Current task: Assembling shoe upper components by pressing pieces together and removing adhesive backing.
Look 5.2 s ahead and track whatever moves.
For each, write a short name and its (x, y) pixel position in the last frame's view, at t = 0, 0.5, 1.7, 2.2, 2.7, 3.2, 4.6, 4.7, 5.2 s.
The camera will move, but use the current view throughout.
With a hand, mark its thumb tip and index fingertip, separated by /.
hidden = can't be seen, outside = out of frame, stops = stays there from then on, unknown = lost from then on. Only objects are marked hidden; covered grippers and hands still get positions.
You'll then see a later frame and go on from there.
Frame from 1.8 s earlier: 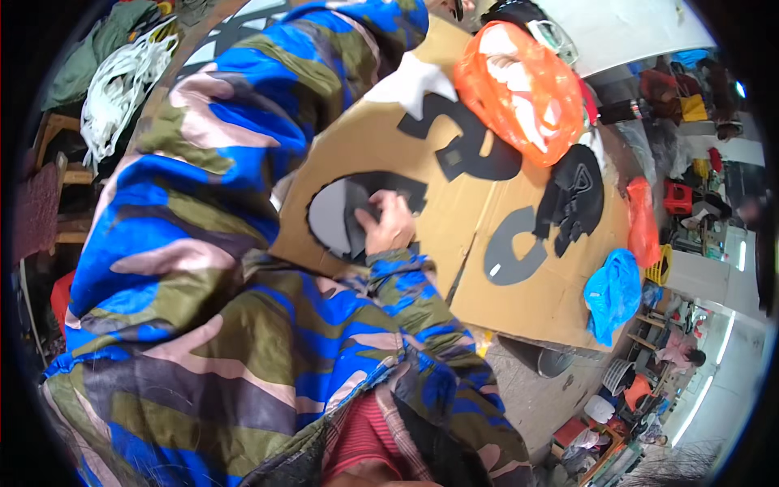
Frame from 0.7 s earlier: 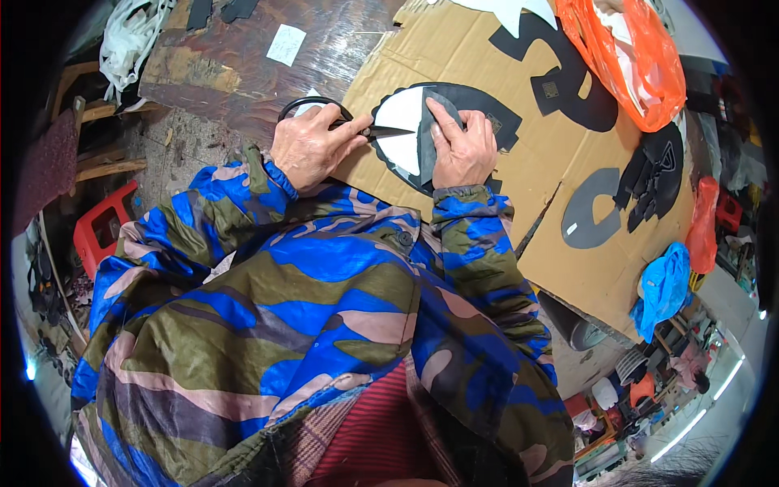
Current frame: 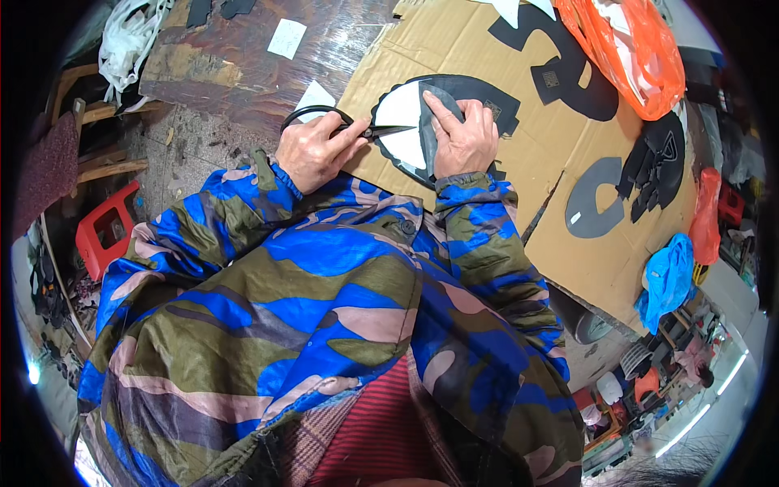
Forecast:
black-handled scissors: (364, 131) (372, 173) (365, 157) (365, 167) (364, 156) (369, 150) (372, 145) stops
left hand: (357, 143)/(367, 119) (368, 181)/(375, 161) (370, 182)/(376, 140) (365, 181)/(371, 146) (362, 167)/(373, 139) (364, 160)/(374, 135) (368, 155)/(376, 130) stops

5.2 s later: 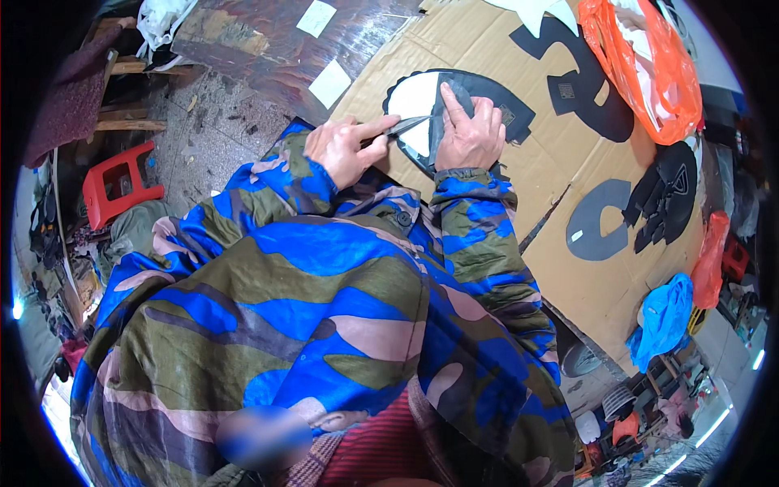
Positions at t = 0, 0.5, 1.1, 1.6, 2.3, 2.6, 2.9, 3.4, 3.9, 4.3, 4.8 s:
black shoe upper with black lining: (448, 118) (449, 119) (449, 118) (451, 118) (466, 128) (458, 127) (463, 125) (460, 128) (459, 127) (456, 127) (463, 127)
left hand: (378, 139)/(391, 119) (373, 141)/(385, 119) (383, 139)/(394, 118) (383, 133)/(395, 112) outside (495, 16)/outside (416, 138)/(448, 98) (377, 201)/(399, 197) (364, 202)/(381, 202) (390, 197)/(420, 179) (407, 181)/(436, 138)
right hand: (445, 114)/(444, 87) (446, 114)/(444, 89) (444, 114)/(443, 87) (447, 111)/(446, 86) (460, 119)/(466, 84) stops

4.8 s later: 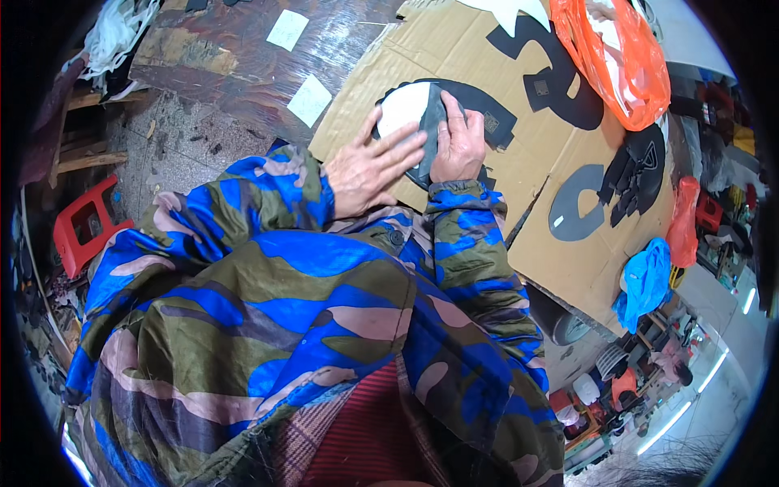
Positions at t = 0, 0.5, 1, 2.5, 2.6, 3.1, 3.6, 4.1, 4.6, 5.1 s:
black shoe upper with black lining: (438, 129) (434, 129) (433, 129) (414, 122) stops
left hand: (392, 190)/(416, 146) (392, 176)/(413, 162) (399, 173)/(414, 162) (460, 212)/(469, 136) (454, 205)/(455, 124) (410, 183)/(393, 97) unknown
right hand: (441, 121)/(443, 93) (443, 125)/(443, 93) (442, 123)/(442, 91) (416, 152)/(438, 120) (416, 151)/(441, 119) (415, 155)/(439, 116) (402, 140)/(408, 119) (402, 142)/(404, 131) (404, 146)/(403, 126) (401, 152)/(399, 142)

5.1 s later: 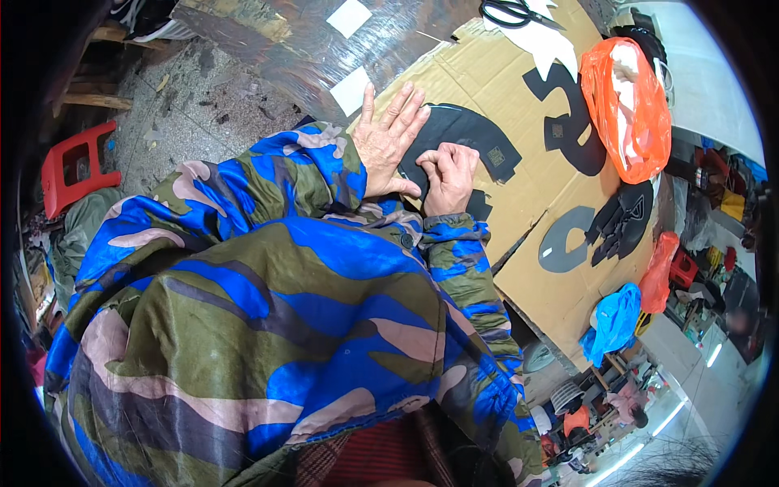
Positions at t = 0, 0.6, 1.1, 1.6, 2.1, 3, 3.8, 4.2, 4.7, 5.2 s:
black shoe upper with black lining: (446, 136) (446, 136) (446, 136) (446, 136) (427, 150) (450, 115) (464, 125) (474, 145) (634, 230) (631, 198)
left hand: (418, 194)/(424, 108) (419, 198)/(427, 110) (396, 209)/(437, 138) (375, 207)/(440, 171) (396, 173)/(417, 164) (451, 207)/(488, 139) (412, 162)/(426, 91) (408, 181)/(439, 119) (384, 24)/(385, 10) outside
right hand: (425, 161)/(426, 151) (422, 184)/(426, 155) (426, 192)/(426, 166) (436, 190)/(441, 181) (401, 206)/(434, 169) (463, 148)/(486, 122) (435, 157)/(480, 134) (465, 167)/(471, 155) (649, 255)/(649, 247) (610, 227)/(620, 222)

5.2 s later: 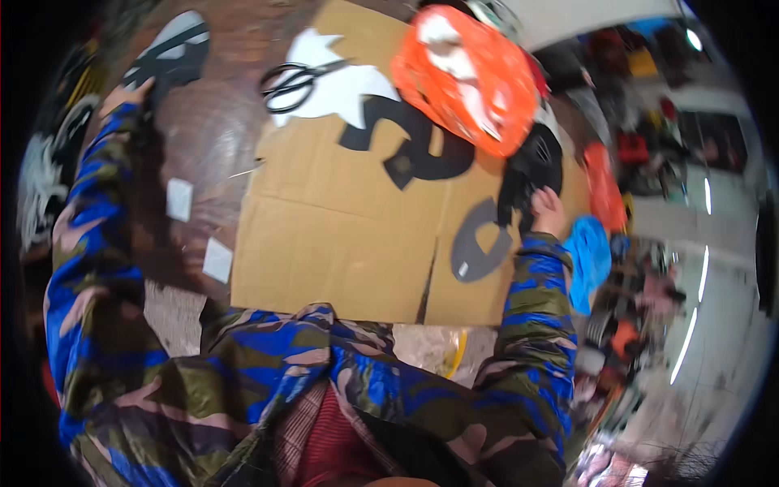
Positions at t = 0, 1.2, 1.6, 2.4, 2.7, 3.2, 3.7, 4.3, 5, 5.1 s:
black shoe upper with grey toe: (168, 55) (334, 244) stops
left hand: (154, 79)/(125, 91) (293, 272)/(296, 283) (297, 304)/(278, 317) (336, 286)/(330, 220) (331, 301)/(330, 222) (332, 297)/(330, 219) (327, 321)/(351, 279) (333, 313)/(348, 283) (323, 253)/(340, 241) (324, 185)/(341, 158)
right hand: (534, 201)/(543, 189) (429, 267)/(430, 253) (378, 250)/(378, 236) (358, 258)/(348, 237) (334, 249)/(347, 231) (376, 252)/(369, 221) (369, 252)/(366, 219) (374, 252)/(368, 218) (377, 241)/(371, 220) (377, 212)/(373, 194)

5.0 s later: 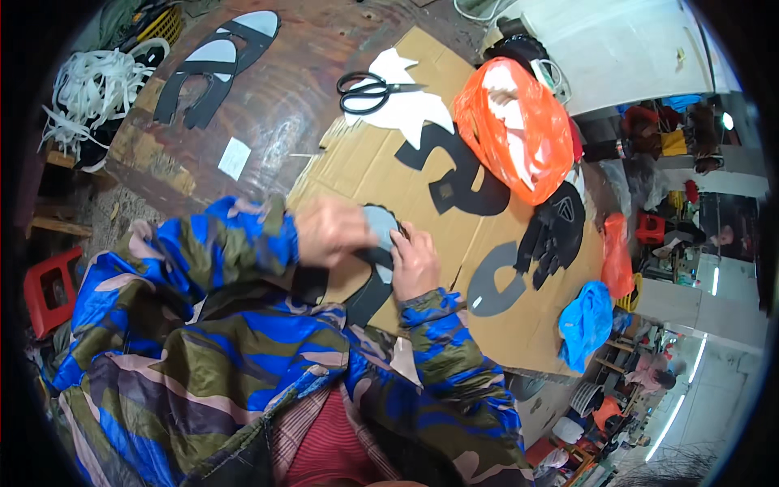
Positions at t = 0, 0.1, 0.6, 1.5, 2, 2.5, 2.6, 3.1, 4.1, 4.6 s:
white crescent toe piece: (415, 113) (415, 113) (415, 113) (415, 113) (415, 113) (415, 113) (415, 113) (417, 114) (401, 241) (385, 231)
left hand: (354, 246)/(374, 237) (368, 185)/(391, 163) (358, 120)/(348, 89) (394, 168)/(403, 125) (397, 169)/(406, 129) (401, 169)/(410, 128) (401, 169)/(409, 129) (405, 143)/(411, 95) (365, 238)/(374, 233) (364, 227)/(346, 227)
right hand: (402, 249)/(402, 228) (409, 222)/(410, 204) (409, 141)/(430, 141) (424, 146)/(433, 151) (465, 157)/(472, 167) (451, 141)/(451, 116) (445, 131)/(450, 103) (440, 123)/(449, 112) (367, 242)/(361, 228) (394, 245)/(396, 261)

